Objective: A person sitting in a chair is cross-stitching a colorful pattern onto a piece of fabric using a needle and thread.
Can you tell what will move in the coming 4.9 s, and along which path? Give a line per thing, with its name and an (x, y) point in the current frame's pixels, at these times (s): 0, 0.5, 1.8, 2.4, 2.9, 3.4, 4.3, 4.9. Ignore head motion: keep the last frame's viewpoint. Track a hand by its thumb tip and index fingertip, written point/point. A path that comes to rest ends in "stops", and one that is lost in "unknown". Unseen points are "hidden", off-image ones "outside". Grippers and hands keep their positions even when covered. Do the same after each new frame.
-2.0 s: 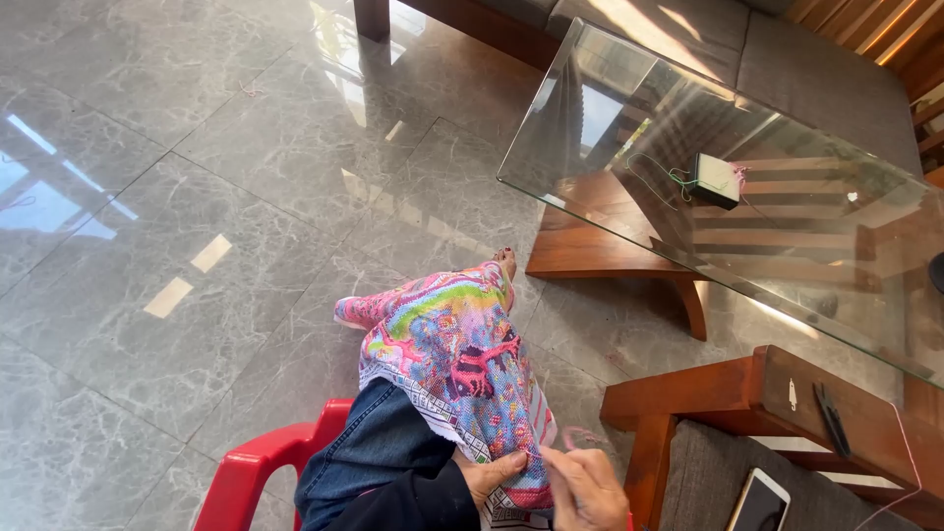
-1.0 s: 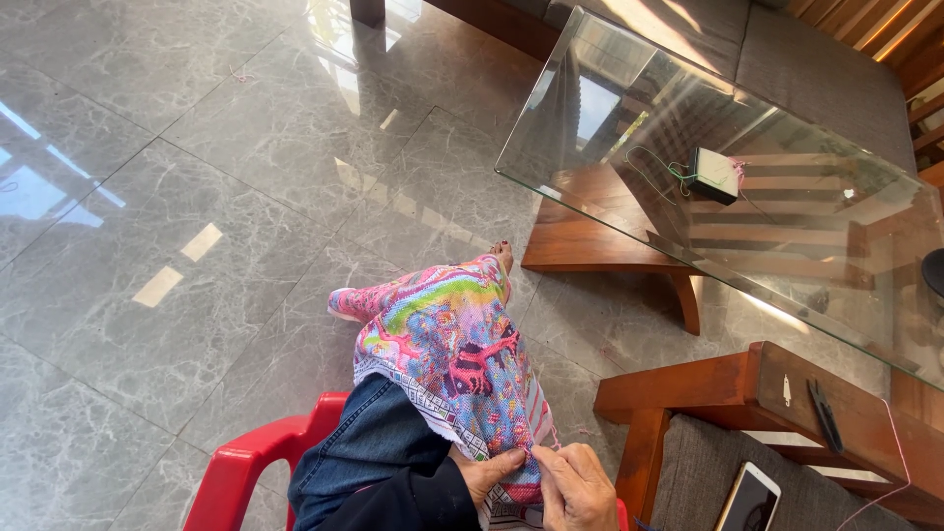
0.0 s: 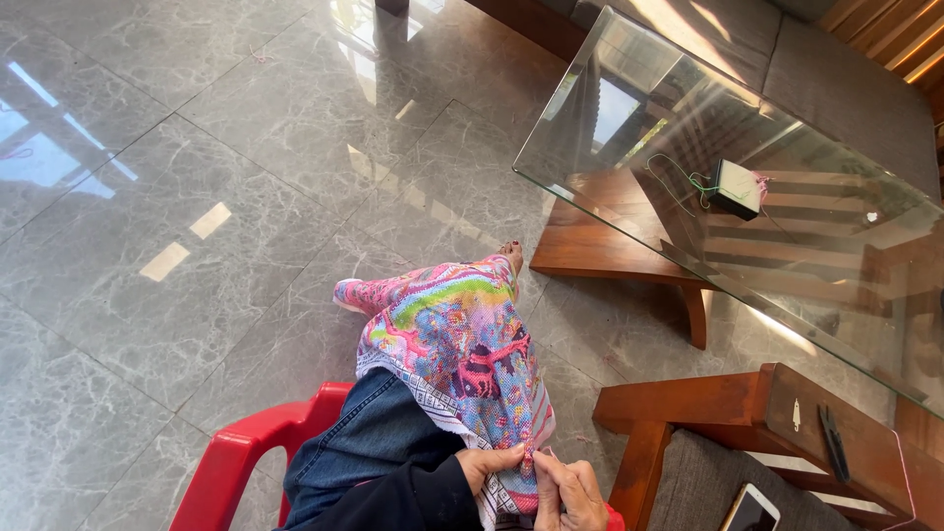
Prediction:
needle with pink thread: (533, 451) (526, 452) (534, 426) (599, 472) (653, 510) (532, 450) stops
left hand: (525, 448)/(543, 453) (522, 449)/(533, 453) (527, 466)/(511, 418) (528, 458)/(493, 411) (520, 441)/(494, 402) (518, 445)/(508, 410) (517, 446)/(507, 415) (519, 444)/(501, 414)
right hand: (538, 466)/(538, 452) (530, 462)/(531, 451) (555, 396)/(544, 405) unknown

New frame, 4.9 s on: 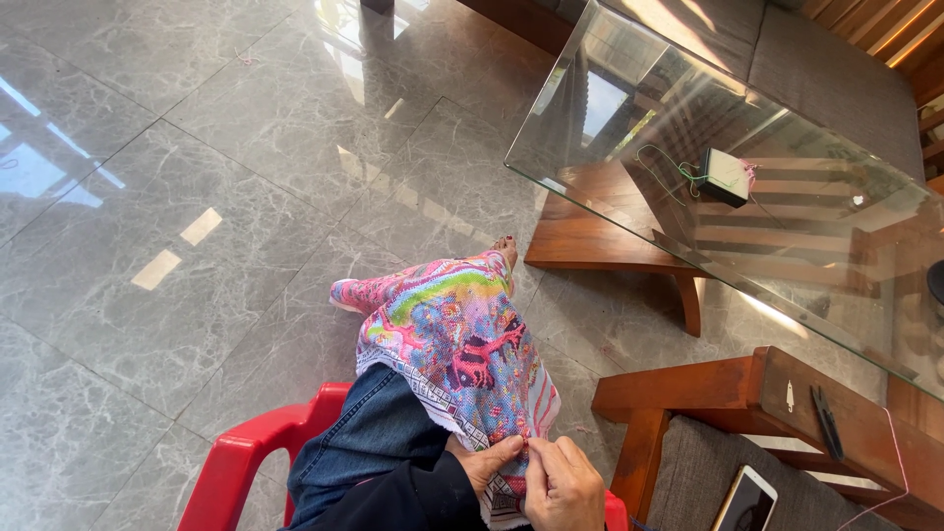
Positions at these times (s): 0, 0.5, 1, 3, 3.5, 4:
left hand: (519, 435)/(500, 406) (514, 442)/(529, 443) (514, 442)/(526, 430) (530, 460)/(524, 422) (524, 453)/(528, 421) (527, 457)/(532, 429)
right hand: (534, 447)/(529, 441) (528, 451)/(526, 449) (515, 444)/(531, 432) unknown

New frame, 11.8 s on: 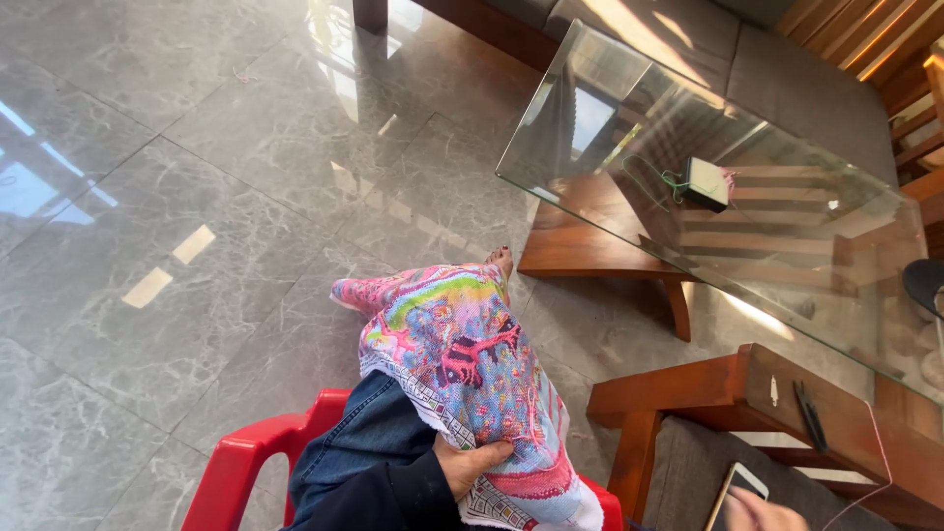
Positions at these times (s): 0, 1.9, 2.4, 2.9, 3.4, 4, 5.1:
needle with pink thread: hidden (623, 439) (521, 436) (522, 435) (515, 439) (524, 431) hidden
left hand: (510, 443)/(494, 399) (513, 445)/(511, 406) (507, 435)/(509, 410) (508, 436)/(506, 414) (507, 440)/(516, 434) (516, 445)/(514, 412) (520, 452)/(508, 409)
right hand: (733, 501)/(734, 488) (551, 468)/(546, 463) (524, 449)/(525, 435) (527, 446)/(524, 438) (520, 447)/(518, 444) (524, 440)/(524, 428) unknown

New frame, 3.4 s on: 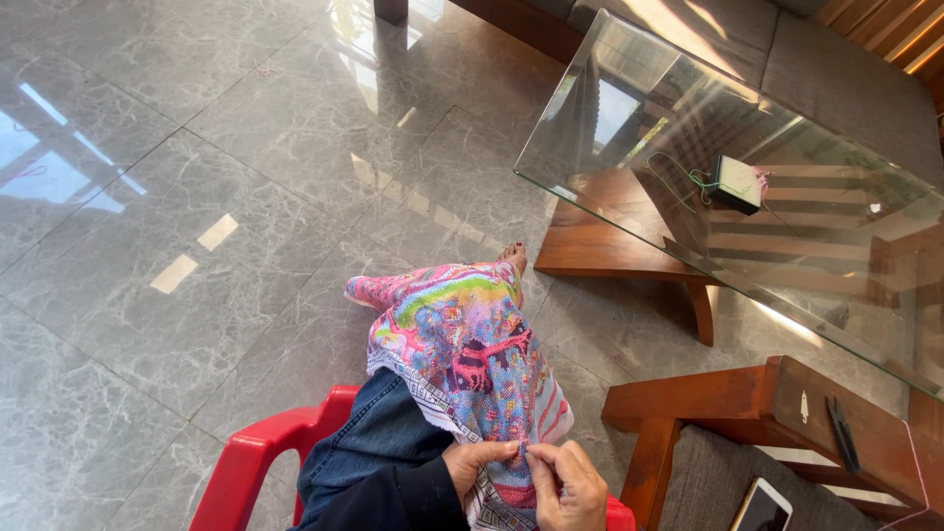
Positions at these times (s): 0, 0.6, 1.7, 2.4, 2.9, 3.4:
needle with pink thread: (525, 447) (535, 440) hidden hidden (581, 446) (545, 450)
left hand: (517, 446)/(526, 440) (526, 453)/(525, 418) (530, 460)/(519, 414) (539, 463)/(530, 418) (533, 464)/(545, 442) (536, 465)/(547, 446)

